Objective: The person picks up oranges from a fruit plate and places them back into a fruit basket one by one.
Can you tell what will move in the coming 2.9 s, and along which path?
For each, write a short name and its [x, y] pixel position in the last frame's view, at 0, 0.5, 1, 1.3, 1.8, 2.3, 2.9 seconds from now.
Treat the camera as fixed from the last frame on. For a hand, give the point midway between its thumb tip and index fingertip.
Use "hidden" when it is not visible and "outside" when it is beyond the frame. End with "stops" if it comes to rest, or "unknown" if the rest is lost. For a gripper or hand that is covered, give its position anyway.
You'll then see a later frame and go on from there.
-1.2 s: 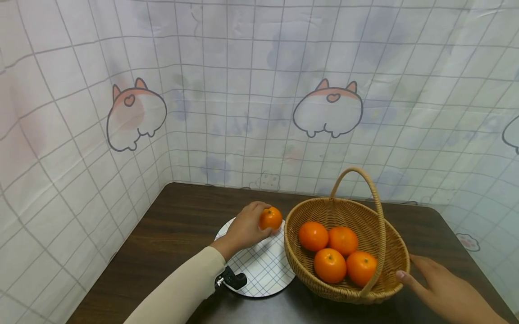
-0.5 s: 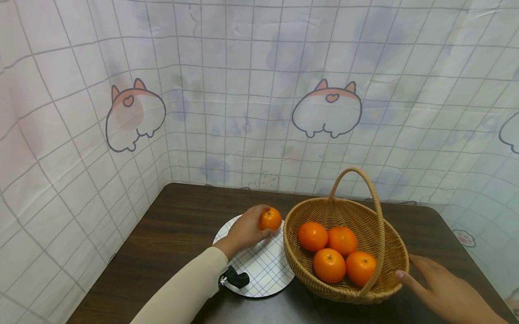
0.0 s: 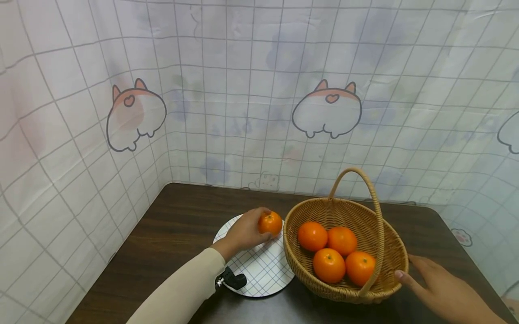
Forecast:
orange: [271, 224] [267, 227] [268, 222] [271, 217] [287, 220] [306, 254] [306, 254]
left hand: [270, 221] [266, 224] [266, 221] [268, 217] [283, 219] [293, 224] [269, 225]

